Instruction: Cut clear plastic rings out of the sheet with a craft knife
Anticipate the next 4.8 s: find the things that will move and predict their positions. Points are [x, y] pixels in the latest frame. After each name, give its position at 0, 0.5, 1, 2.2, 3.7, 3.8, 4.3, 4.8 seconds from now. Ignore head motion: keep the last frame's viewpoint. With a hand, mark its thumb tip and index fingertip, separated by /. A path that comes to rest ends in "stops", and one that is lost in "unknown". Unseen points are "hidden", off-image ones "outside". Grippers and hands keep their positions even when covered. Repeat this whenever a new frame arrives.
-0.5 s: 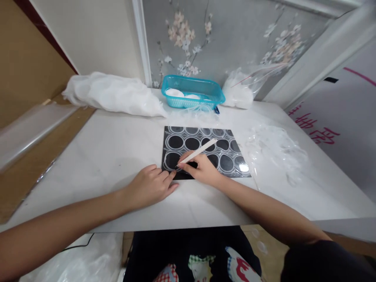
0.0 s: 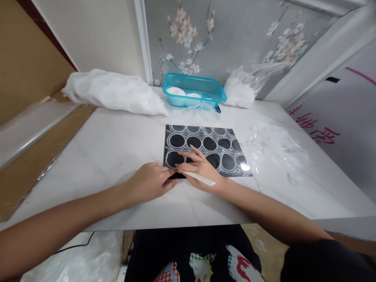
white craft knife: [197, 177] [245, 103] [220, 157] [240, 159] [272, 154] [264, 158] [260, 162] [260, 172]
left hand: [177, 179]/[176, 174] [174, 175]/[175, 176] [189, 195]/[189, 182] [208, 193]/[206, 183] [211, 188]/[213, 181] [217, 190]/[219, 182] [224, 188]/[223, 177] [223, 188]/[222, 178]
right hand: [182, 170]/[175, 174] [218, 107]/[209, 110] [199, 164]/[197, 167] [218, 165]/[215, 168] [246, 147]/[242, 150] [239, 161]/[235, 165] [234, 165]/[231, 166] [236, 168]/[230, 168]

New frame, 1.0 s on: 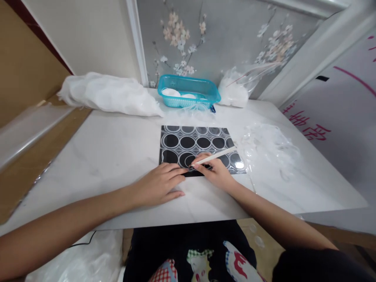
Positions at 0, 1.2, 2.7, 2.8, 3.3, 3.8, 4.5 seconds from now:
white craft knife: [214, 157] [234, 158] [263, 152] [256, 156] [253, 161] [253, 170] [277, 154]
left hand: [185, 194]/[185, 182] [203, 191]/[202, 182] [206, 187]/[207, 180] [212, 188]/[213, 180] [218, 186]/[218, 176] [217, 186]/[217, 177] [221, 187]/[222, 178]
right hand: [194, 164]/[192, 167] [212, 164]/[210, 167] [239, 146]/[235, 149] [232, 160]/[229, 164] [228, 164]/[225, 165] [230, 167]/[224, 167] [250, 151]/[246, 155]

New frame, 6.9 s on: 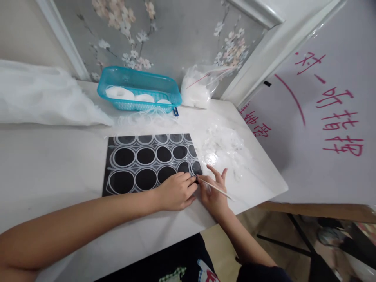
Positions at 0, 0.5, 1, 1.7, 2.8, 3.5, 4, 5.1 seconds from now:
white craft knife: [215, 189] [257, 135] [191, 147] [163, 161] [149, 153] [148, 153] [150, 161] [168, 155]
bunch of clear plastic rings: hidden hidden [171, 170] [131, 185] [85, 164] [118, 167] [122, 169] [132, 166]
left hand: [195, 197]/[193, 189] [195, 195]/[197, 188] [167, 169]/[169, 167] [122, 190]/[121, 186] [106, 164]/[109, 171] [115, 174]/[116, 181] [118, 174]/[120, 177] [129, 167]/[136, 168]
right hand: [202, 183]/[195, 181] [231, 133]/[231, 136] [180, 159]/[183, 159] [141, 177]/[142, 178] [125, 167]/[126, 170] [127, 167]/[127, 170] [129, 170]/[125, 173] [149, 163]/[147, 166]

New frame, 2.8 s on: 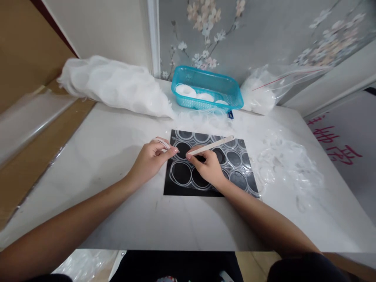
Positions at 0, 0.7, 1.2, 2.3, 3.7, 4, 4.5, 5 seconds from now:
white craft knife: [210, 146] [208, 146] [208, 155] [226, 152] [255, 148] [244, 158] [240, 160] [309, 133]
bunch of clear plastic rings: [163, 144] [180, 153] [181, 155] [194, 155] [203, 167] [210, 168] [210, 165] [209, 164]
left hand: [179, 148]/[177, 154] [179, 158]/[175, 165] [181, 159]/[177, 162] [194, 156]/[195, 158] [200, 166]/[204, 167] [202, 172]/[212, 171] [203, 173]/[208, 171] [204, 169]/[211, 165]
right hand: [187, 155]/[186, 158] [187, 155]/[186, 157] [187, 158]/[182, 160] [207, 156]/[203, 159] [236, 147]/[231, 151] [225, 159]/[222, 162] [222, 160]/[218, 162] [277, 129]/[266, 127]

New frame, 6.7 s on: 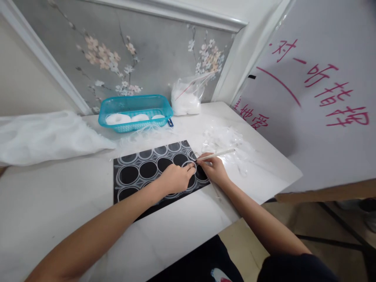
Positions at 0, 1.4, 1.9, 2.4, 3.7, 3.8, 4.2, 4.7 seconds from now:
white craft knife: [215, 155] [220, 126] [197, 93] hidden hidden hidden [217, 125] [204, 106]
bunch of clear plastic rings: [190, 168] [186, 167] [147, 141] [125, 134] [125, 138] [126, 137] [123, 138] [121, 140]
left hand: [186, 176]/[195, 168] [186, 173]/[190, 172] [127, 120]/[143, 129] [123, 131]/[142, 122] [111, 122]/[146, 121] [112, 123]/[147, 120] [93, 118]/[146, 118] [88, 118]/[141, 118]
right hand: [199, 159]/[197, 162] [210, 128]/[207, 129] [171, 119]/[174, 121] [158, 117]/[167, 120] [148, 147]/[146, 147] [148, 149]/[146, 149] [145, 154]/[142, 155] [165, 138]/[161, 138]

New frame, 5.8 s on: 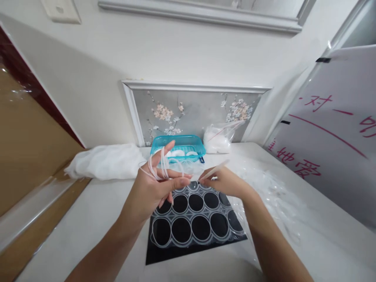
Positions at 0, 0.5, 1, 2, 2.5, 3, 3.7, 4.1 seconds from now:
white craft knife: [213, 172] [179, 211] [180, 222] stops
bunch of clear plastic rings: [164, 167] [160, 169] [166, 169] [185, 190] [206, 178] [205, 197] [206, 197] [203, 200]
left hand: [194, 179]/[169, 143] [187, 174]/[171, 154] [190, 173]/[176, 158] [214, 231]/[206, 235] [205, 197]/[205, 206] [209, 222]/[205, 231] [210, 227]/[206, 231] [212, 242]/[204, 237]
right hand: [201, 181]/[200, 186] [183, 191]/[181, 196] [198, 179]/[195, 183] [199, 202]/[173, 176] [207, 177]/[203, 159] [212, 207]/[193, 181] [289, 179]/[194, 168] [296, 174]/[191, 173]

